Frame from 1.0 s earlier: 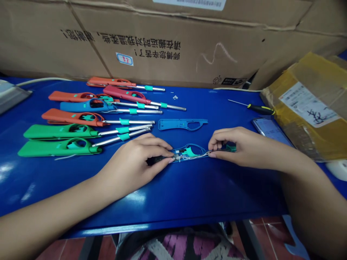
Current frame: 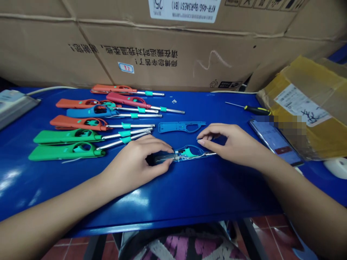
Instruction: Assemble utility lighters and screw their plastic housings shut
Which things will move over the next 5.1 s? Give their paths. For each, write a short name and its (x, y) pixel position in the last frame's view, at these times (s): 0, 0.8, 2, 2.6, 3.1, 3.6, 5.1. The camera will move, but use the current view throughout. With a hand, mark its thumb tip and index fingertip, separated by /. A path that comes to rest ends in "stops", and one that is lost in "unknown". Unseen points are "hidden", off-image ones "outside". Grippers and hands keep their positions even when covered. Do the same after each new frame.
left hand: (170, 160)/(176, 154) (171, 159)/(176, 154) (174, 163)/(175, 159) (172, 162)/(178, 159) (176, 161)/(179, 158) (175, 161)/(178, 157) (172, 164)/(179, 146)
right hand: (199, 142)/(199, 142) (189, 157)/(184, 156) (184, 159)/(183, 160) (184, 155)/(184, 158) (184, 154)/(185, 155) (185, 155)/(184, 153) (203, 131)/(201, 121)

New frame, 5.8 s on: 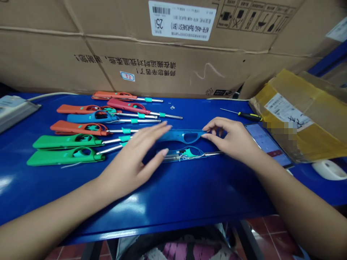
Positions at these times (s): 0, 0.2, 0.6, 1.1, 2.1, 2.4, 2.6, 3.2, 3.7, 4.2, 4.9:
blue plastic housing cover: (179, 135) (177, 130) (179, 142) (181, 154) (181, 155) (181, 155) (181, 155) (182, 155) (183, 148) (182, 150) (178, 153)
left hand: (167, 153)/(172, 128) (150, 122)/(158, 121) (170, 151)/(169, 138) (174, 164)/(178, 150) (174, 164)/(176, 153) (174, 164)/(175, 152) (174, 163)/(175, 153) (173, 164)/(175, 153) (168, 161)/(172, 148) (167, 162)/(169, 152) (168, 161)/(173, 148)
right hand: (203, 134)/(204, 133) (212, 130)/(210, 130) (210, 139)/(207, 138) (206, 158)/(208, 156) (205, 158)/(208, 158) (206, 157)/(208, 157) (205, 157)/(209, 158) (206, 157)/(210, 161) (206, 147)/(203, 145) (201, 153)/(199, 147) (195, 157)/(190, 148)

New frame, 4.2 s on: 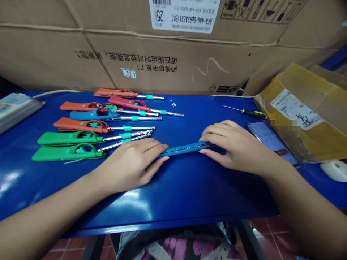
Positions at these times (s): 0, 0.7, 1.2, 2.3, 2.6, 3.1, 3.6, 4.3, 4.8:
blue plastic housing cover: (182, 148) (178, 151) (177, 149) (175, 143) (175, 143) (175, 142) (179, 142) (181, 141) (182, 140)
left hand: (166, 159)/(169, 150) (168, 159)/(173, 146) (171, 159)/(173, 146) (171, 150)/(172, 139) (171, 150)/(171, 140) (170, 149)/(171, 139) (177, 162)/(185, 149) stops
right hand: (201, 151)/(200, 145) (195, 155)/(191, 146) (196, 150)/(191, 142) (192, 146)/(185, 128) (192, 145)/(184, 129) (193, 145)/(184, 129) (196, 144)/(190, 130) stops

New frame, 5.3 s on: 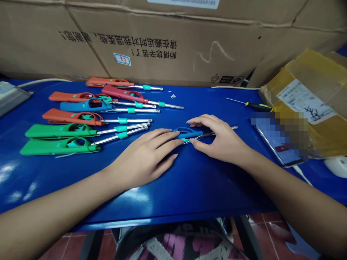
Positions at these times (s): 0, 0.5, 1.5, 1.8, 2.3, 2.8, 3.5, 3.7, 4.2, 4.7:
right hand: (193, 140)/(187, 127) (188, 140)/(184, 129) (195, 143)/(192, 146) (194, 143)/(191, 146) (195, 147)/(192, 148) (196, 147)/(192, 147) (195, 146)/(191, 146) (194, 145)/(190, 146) (195, 146)/(191, 146) (194, 148)/(190, 148)

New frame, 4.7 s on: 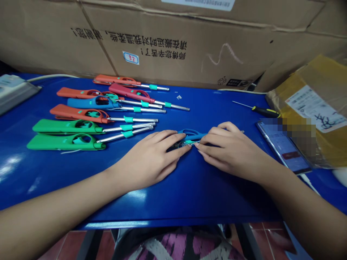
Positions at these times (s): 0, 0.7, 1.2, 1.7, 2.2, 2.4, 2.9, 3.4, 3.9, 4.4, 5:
open blue lighter body with metal nozzle: (190, 143) (190, 142) (191, 141) (190, 141) (190, 141) (190, 141) (190, 141) (190, 141) (198, 153) stops
blue plastic housing cover: (187, 136) (187, 136) (187, 135) (186, 135) (186, 136) (186, 136) (186, 136) (186, 135) (193, 147) stops
left hand: (177, 159)/(191, 147) (177, 157)/(192, 146) (176, 156)/(191, 146) (175, 158)/(191, 146) (175, 156)/(191, 147) (175, 157)/(191, 147) (175, 155)/(192, 145) (175, 155)/(194, 144) (180, 174)/(198, 161) stops
right hand: (201, 151)/(196, 150) (201, 151)/(199, 153) (202, 138)/(197, 128) (201, 138)/(194, 130) (202, 139)/(195, 129) (202, 140)/(195, 129) (197, 142)/(193, 131) (197, 142)/(194, 131) (201, 151)/(206, 165) (199, 151)/(204, 164) (197, 154)/(204, 164)

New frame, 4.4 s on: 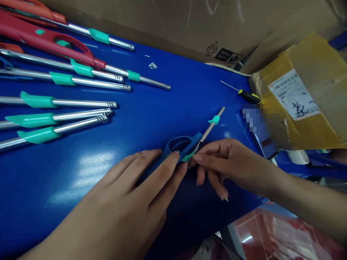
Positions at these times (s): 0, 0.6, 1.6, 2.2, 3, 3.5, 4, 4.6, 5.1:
left hand: (156, 198)/(185, 171) (159, 196)/(188, 170) (164, 195)/(188, 170) (166, 192)/(192, 168) (164, 196)/(190, 170) (167, 195)/(190, 172) stops
right hand: (191, 158)/(198, 177) (187, 161)/(198, 175) (190, 161)/(197, 172) (195, 149)/(197, 168) (195, 156)/(198, 169) (196, 160)/(200, 173) (194, 158)/(198, 173) (195, 159)/(196, 171) (195, 160)/(196, 170)

